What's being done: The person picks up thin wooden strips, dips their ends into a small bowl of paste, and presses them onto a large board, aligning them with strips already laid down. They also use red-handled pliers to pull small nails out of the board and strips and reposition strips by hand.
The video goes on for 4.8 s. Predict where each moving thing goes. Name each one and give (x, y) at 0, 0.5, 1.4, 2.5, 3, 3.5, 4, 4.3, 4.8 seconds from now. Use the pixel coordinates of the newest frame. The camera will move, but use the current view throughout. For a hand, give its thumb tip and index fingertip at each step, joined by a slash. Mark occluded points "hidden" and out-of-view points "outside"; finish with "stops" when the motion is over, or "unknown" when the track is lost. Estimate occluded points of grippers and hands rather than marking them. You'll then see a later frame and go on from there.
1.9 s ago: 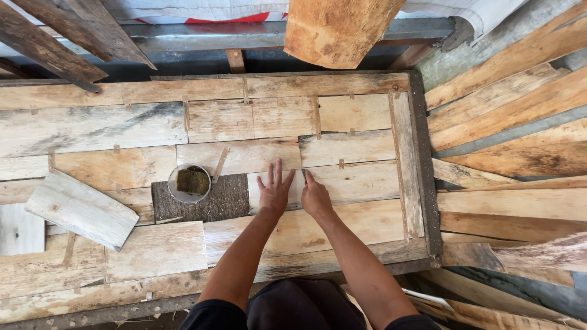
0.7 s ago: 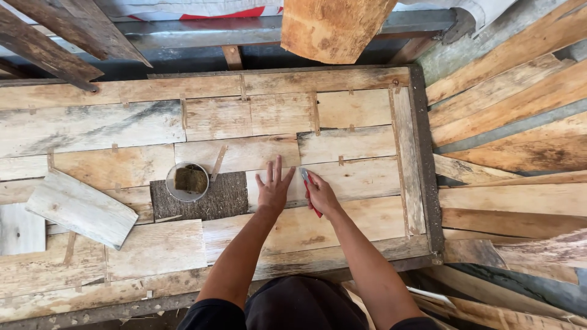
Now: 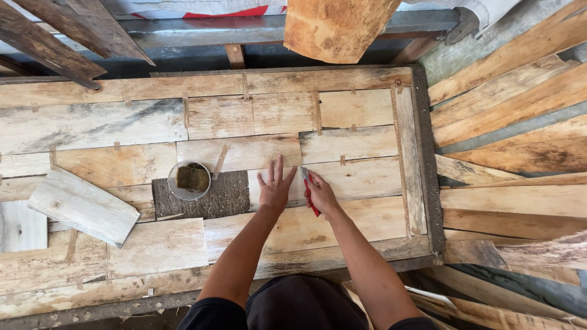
red utility knife: (310, 192) (309, 191) (308, 191) (314, 176) (313, 177) (311, 178) (309, 172) stops
left hand: (279, 189)/(295, 165) (279, 190)/(295, 166) (278, 191)/(296, 167) (287, 172)/(290, 169) (286, 171)/(283, 173) (291, 165)/(289, 164) (296, 160)/(293, 156) (298, 161)/(298, 151) (294, 168)/(291, 162)
right hand: (309, 183)/(307, 170) (309, 183)/(308, 170) (308, 183)/(308, 171) (314, 182)/(317, 164) (315, 182)/(317, 164) (313, 183)/(311, 169) (315, 180)/(309, 168) (314, 178)/(309, 167) (321, 179)/(309, 167)

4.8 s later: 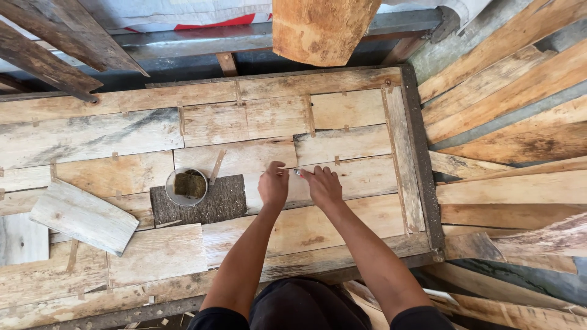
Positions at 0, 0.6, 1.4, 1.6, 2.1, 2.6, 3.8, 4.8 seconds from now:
red utility knife: (300, 173) (314, 181) (301, 162) (297, 158) (297, 159) (298, 170) (330, 163) (327, 175)
thin trimmed wood sliver: (287, 169) (292, 247) stops
left hand: (288, 171)/(285, 165) (286, 191)/(280, 190) (284, 181)/(283, 159) (284, 181)/(282, 158) (284, 181)/(283, 158) (286, 180)/(285, 159) (285, 181)/(283, 159) (212, 197)/(213, 193)
right hand: (315, 181)/(303, 170) (318, 186)/(318, 181) (304, 166)/(303, 159) (300, 162)/(300, 156) (298, 163)/(298, 156) (304, 180)/(298, 165) (333, 170)/(339, 155) (220, 152)/(225, 148)

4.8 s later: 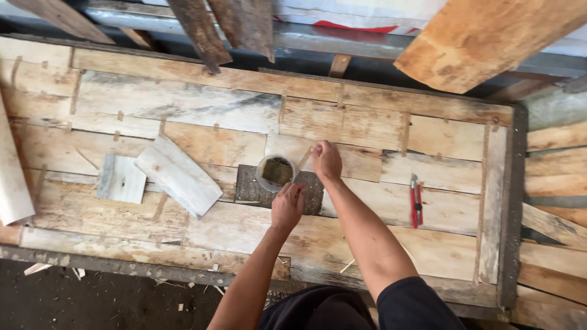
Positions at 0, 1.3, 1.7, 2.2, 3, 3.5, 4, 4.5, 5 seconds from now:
brown paper tape strip: (305, 159) (290, 169) (294, 162) (292, 160) (292, 165) (283, 169) (292, 165) (285, 163) (276, 185)
left hand: (303, 189)/(303, 186) (283, 182)/(280, 173) (275, 171)/(281, 174) (274, 173)/(271, 173) (277, 175)/(274, 174) (274, 174)/(274, 173) (274, 174)/(274, 174) (276, 175)/(274, 179) (272, 199)/(269, 201)
right hand: (312, 148)/(317, 145) (290, 164)/(291, 169) (285, 169)/(284, 166) (284, 169)/(284, 172) (282, 169)/(286, 165) (281, 167)/(284, 157) (282, 168)/(296, 162) (280, 166)/(292, 164) (276, 166)/(292, 164)

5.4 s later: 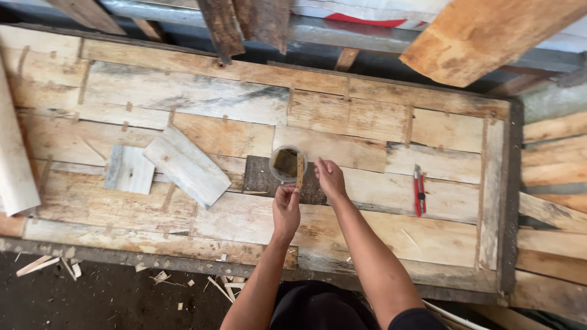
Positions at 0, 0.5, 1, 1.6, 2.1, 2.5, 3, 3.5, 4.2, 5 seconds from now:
brown paper tape strip: (300, 171) (355, 177) (390, 168) (394, 170) (393, 170) (397, 154) (394, 156) (386, 157) stops
left hand: (297, 189)/(298, 192) (348, 196)/(348, 198) (373, 197)/(369, 201) (381, 157)/(383, 140) (380, 156)/(381, 140) (381, 156)/(382, 137) (380, 153)/(379, 134) (381, 154)/(382, 136) (382, 155)/(392, 140) (382, 157)/(392, 141)
right hand: (320, 157)/(320, 166) (360, 174)/(358, 174) (391, 167)/(393, 166) (397, 167)/(403, 166) (396, 167)/(401, 166) (397, 150)/(404, 149) (398, 152)/(404, 151) (388, 153)/(395, 154) (389, 153)/(397, 153) (390, 157)/(398, 158)

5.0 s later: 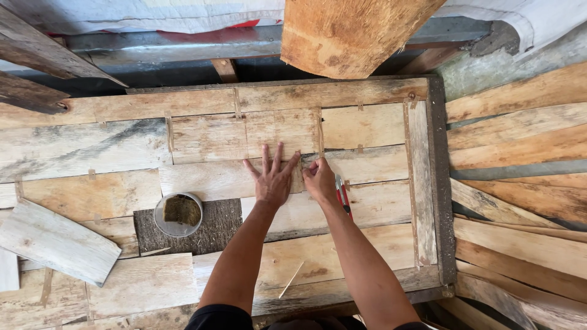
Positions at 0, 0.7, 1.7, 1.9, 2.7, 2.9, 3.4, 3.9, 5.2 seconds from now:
small round bowl with sponge: (178, 214) (178, 214) (178, 214) (178, 214) (178, 214) (178, 214) (178, 214) (178, 214) (138, 224)
left hand: (291, 173)/(299, 153) (291, 170)/(297, 151) (291, 172)/(293, 150) (292, 172)/(294, 150) (289, 168)/(289, 146) (290, 168)/(288, 146) (291, 169)/(290, 147) (286, 174)/(283, 155) (114, 270)/(116, 266)
right hand: (302, 169)/(312, 168) (295, 165)/(311, 161) (297, 174)/(311, 164) (297, 181)/(309, 167) (297, 169)/(311, 166) (296, 150)/(309, 162) (295, 149)/(310, 163) (297, 187)/(303, 168) (170, 216)/(176, 207)

